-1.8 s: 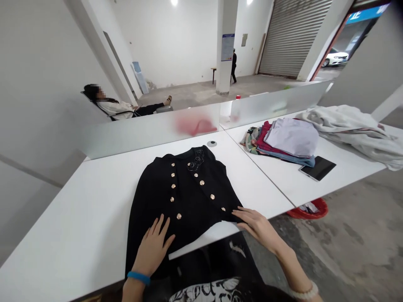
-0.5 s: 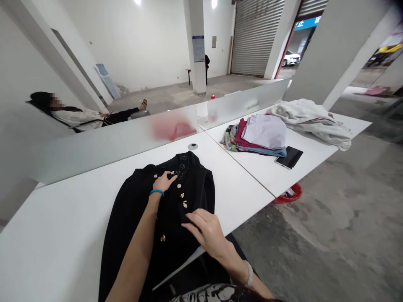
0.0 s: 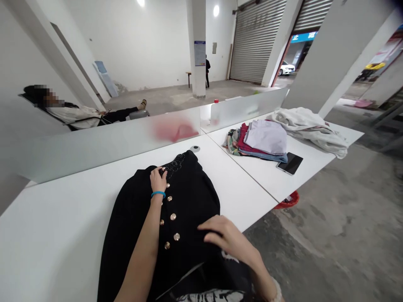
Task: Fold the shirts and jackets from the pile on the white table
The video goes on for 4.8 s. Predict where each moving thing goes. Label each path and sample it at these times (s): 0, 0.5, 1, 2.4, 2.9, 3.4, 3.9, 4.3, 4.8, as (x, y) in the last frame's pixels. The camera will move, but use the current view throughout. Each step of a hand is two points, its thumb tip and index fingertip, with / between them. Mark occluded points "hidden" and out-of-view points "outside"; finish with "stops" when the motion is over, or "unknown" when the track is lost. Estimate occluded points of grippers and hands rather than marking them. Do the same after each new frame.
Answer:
black jacket with gold buttons: (167, 222) (165, 224) (159, 238) (164, 235) (164, 232) (175, 222) (176, 222) (172, 207) (174, 210)
left hand: (166, 171)/(163, 167) (169, 179)/(163, 173) (163, 186)/(158, 180) (142, 188)/(145, 186) (91, 248)/(78, 266) outside outside/(13, 284) outside/(2, 275) (119, 225)/(115, 218)
right hand: (204, 236)/(199, 228) (208, 213)/(210, 217) (239, 162)/(238, 162) (169, 255)/(163, 258) (166, 258)/(155, 259) (183, 235)/(173, 243) (173, 259)/(165, 248) (173, 233)/(164, 227) (185, 234)/(187, 232)

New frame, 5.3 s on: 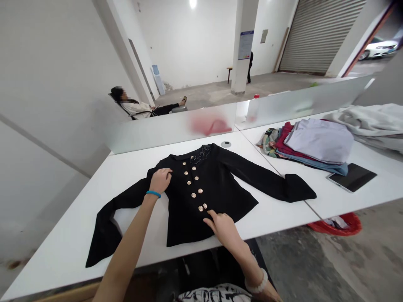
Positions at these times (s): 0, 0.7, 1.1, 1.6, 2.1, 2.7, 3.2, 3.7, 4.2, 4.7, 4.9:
black jacket with gold buttons: (198, 191) (200, 191) (198, 192) (204, 193) (206, 191) (206, 190) (207, 191) (191, 206) (195, 209) stops
left hand: (169, 173)/(172, 171) (189, 156)/(188, 157) (196, 158)/(193, 156) (203, 152)/(202, 150) (191, 159)/(192, 158) (186, 156)/(186, 156) (194, 179)/(191, 169) (169, 216)/(172, 199) (198, 194)/(200, 184) (193, 216)/(195, 197) (188, 230)/(186, 207)
right hand: (207, 217)/(208, 214) (221, 216)/(218, 212) (248, 200)/(246, 198) (268, 204)/(263, 199) (248, 204)/(247, 208) (212, 220)/(216, 227) (215, 223)/(218, 206) (289, 184)/(291, 181) (369, 184)/(373, 186) (221, 149)/(218, 143) (193, 202)/(189, 194)

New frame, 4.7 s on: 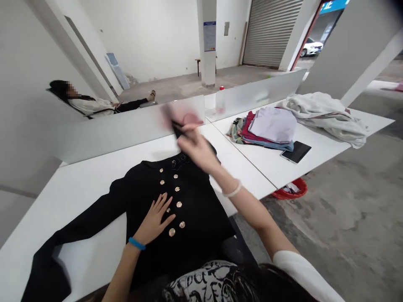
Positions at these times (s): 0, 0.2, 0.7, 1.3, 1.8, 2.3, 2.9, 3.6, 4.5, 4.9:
black jacket with gold buttons: (173, 210) (172, 208) (173, 204) (174, 203) (186, 203) (187, 205) (183, 204) stops
left hand: (172, 213)/(173, 195) (169, 228)/(164, 207) (159, 212)/(161, 204) (136, 206)/(140, 197) (144, 222)/(146, 213) (67, 230)/(82, 224) (87, 201)/(81, 191) (166, 193)/(166, 184) (158, 209)/(155, 207) (157, 214)/(149, 213)
right hand: (186, 142)/(185, 137) (167, 201)/(163, 193) (199, 182)/(197, 172) (212, 171)/(209, 162) (227, 171)/(223, 164) (169, 213)/(165, 201) (168, 207)/(166, 196) (212, 174)/(199, 172) (209, 170)/(210, 162) (209, 170)/(207, 155)

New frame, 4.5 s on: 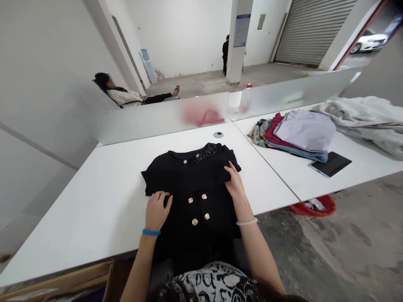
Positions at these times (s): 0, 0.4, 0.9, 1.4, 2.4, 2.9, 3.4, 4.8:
black jacket with gold buttons: (195, 195) (195, 194) (195, 196) (195, 196) (195, 195) (195, 195) (196, 186) (196, 185)
left hand: (173, 196)/(170, 194) (171, 200)/(164, 198) (172, 198)/(174, 190) (165, 185)/(167, 183) (159, 186)/(159, 180) (173, 188)/(169, 179) (158, 170)/(155, 165) (162, 172)/(155, 165)
right hand: (225, 167)/(227, 159) (225, 168)/(225, 153) (199, 160)/(204, 136) (199, 163)/(199, 142) (226, 164)/(225, 153) (218, 163)/(222, 155) (217, 154)/(220, 147) (221, 155)/(221, 148)

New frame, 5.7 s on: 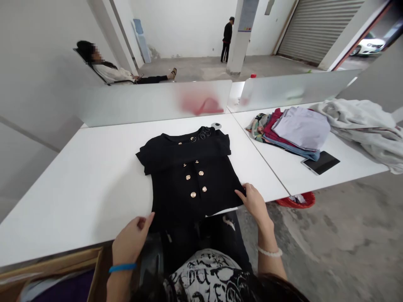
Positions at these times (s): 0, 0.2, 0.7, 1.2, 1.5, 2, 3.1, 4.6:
black jacket with gold buttons: (191, 173) (192, 177) (190, 177) (189, 166) (193, 172) (193, 185) (165, 179) (159, 186)
left hand: (153, 216)/(146, 228) (157, 217)/(147, 227) (136, 189)/(137, 182) (180, 179)/(174, 168) (181, 190)/(175, 176) (188, 189)/(192, 177) (166, 198)/(168, 191) (159, 181)/(160, 172)
right hand: (237, 189)/(240, 190) (240, 194)/(242, 193) (246, 163)/(244, 156) (199, 174)/(202, 163) (204, 188)/(205, 174) (237, 207)/(234, 213) (171, 192)/(165, 185) (155, 212)/(156, 197)

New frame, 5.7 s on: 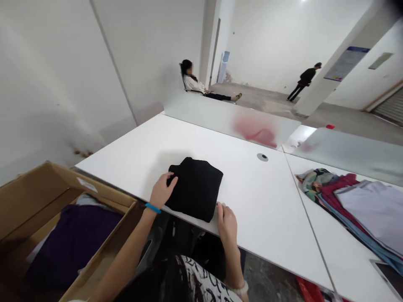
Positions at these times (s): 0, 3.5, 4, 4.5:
right hand: (220, 205)/(215, 206) (333, 227)/(322, 218) (337, 203)/(332, 202) (335, 206)/(333, 206)

